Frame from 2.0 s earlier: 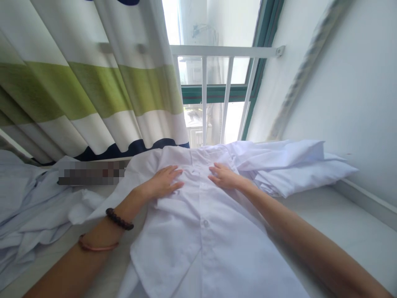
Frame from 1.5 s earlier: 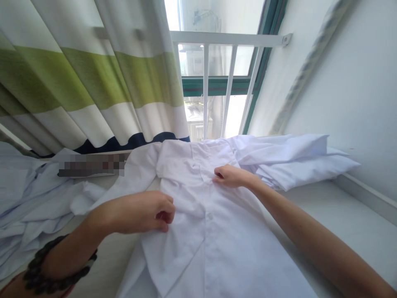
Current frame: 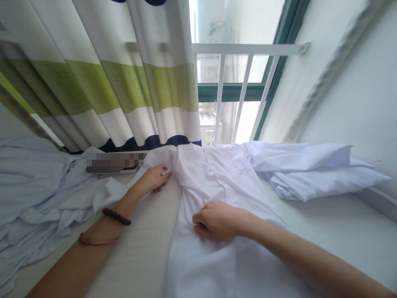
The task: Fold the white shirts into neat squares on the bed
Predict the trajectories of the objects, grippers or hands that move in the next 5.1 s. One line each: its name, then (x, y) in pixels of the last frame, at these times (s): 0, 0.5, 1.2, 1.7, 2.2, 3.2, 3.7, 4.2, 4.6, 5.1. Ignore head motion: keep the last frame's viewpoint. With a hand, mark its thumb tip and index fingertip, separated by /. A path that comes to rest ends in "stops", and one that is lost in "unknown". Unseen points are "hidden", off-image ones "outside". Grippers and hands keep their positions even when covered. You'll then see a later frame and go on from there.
white button-up shirt: (220, 203) (230, 207) (230, 209) (225, 208) (226, 216) (220, 213) (220, 216) (209, 220) (210, 220) (219, 222)
left hand: (172, 172)/(167, 170) (144, 192)/(144, 179) (156, 196)/(156, 190) (184, 162)/(191, 163) (182, 160)/(178, 159) (192, 203)/(196, 194) (174, 207)/(169, 210) outside (195, 171)/(195, 171) (205, 170)/(202, 171)
right hand: (199, 228)/(207, 232) (218, 225)/(228, 222) (214, 228)/(227, 219) (205, 242)/(225, 231) (205, 210)/(210, 221) (194, 147)/(194, 155) (206, 144)/(207, 150) (208, 158)/(207, 148) (209, 160)/(215, 151) (219, 173)/(219, 166)

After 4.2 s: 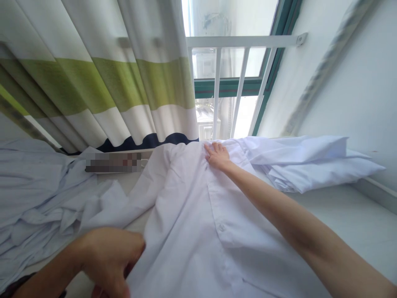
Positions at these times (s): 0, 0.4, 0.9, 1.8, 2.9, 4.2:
white button-up shirt: (210, 215) (210, 215) (220, 217) (222, 214) (223, 217) (218, 200)
left hand: outside (194, 168)/(194, 168) (204, 166)/(201, 168) (207, 168)/(207, 158) (213, 170)/(214, 165) (186, 134)/(186, 136)
right hand: (206, 155)/(206, 145) (208, 157)/(214, 147) (218, 169)/(218, 162) (215, 185)/(221, 188) (221, 192)/(223, 197) (233, 128)/(231, 129)

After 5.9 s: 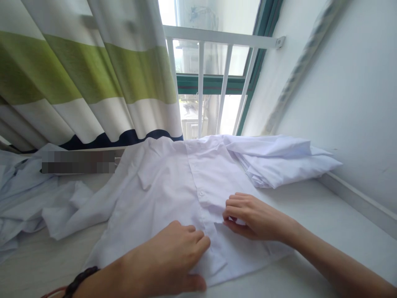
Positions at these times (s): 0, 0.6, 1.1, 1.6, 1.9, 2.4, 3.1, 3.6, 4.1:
white button-up shirt: (197, 201) (199, 205) (200, 207) (200, 206) (200, 206) (201, 206) (200, 207) (202, 208) (201, 210)
left hand: (202, 273)/(197, 262) (190, 269)/(188, 271) (205, 264)/(201, 269) (198, 286)/(191, 273) (199, 296)/(204, 264) (183, 278)/(182, 286) outside/(195, 284) (209, 293)/(196, 297) (195, 235)/(194, 238)
right hand: (227, 221)/(231, 227) (239, 283)/(239, 277) (245, 290)/(245, 280) (231, 258)/(232, 248) (236, 290)/(234, 263) (243, 278)/(246, 279) (238, 297)/(236, 268) (241, 287)/(238, 289) (225, 236)/(221, 226)

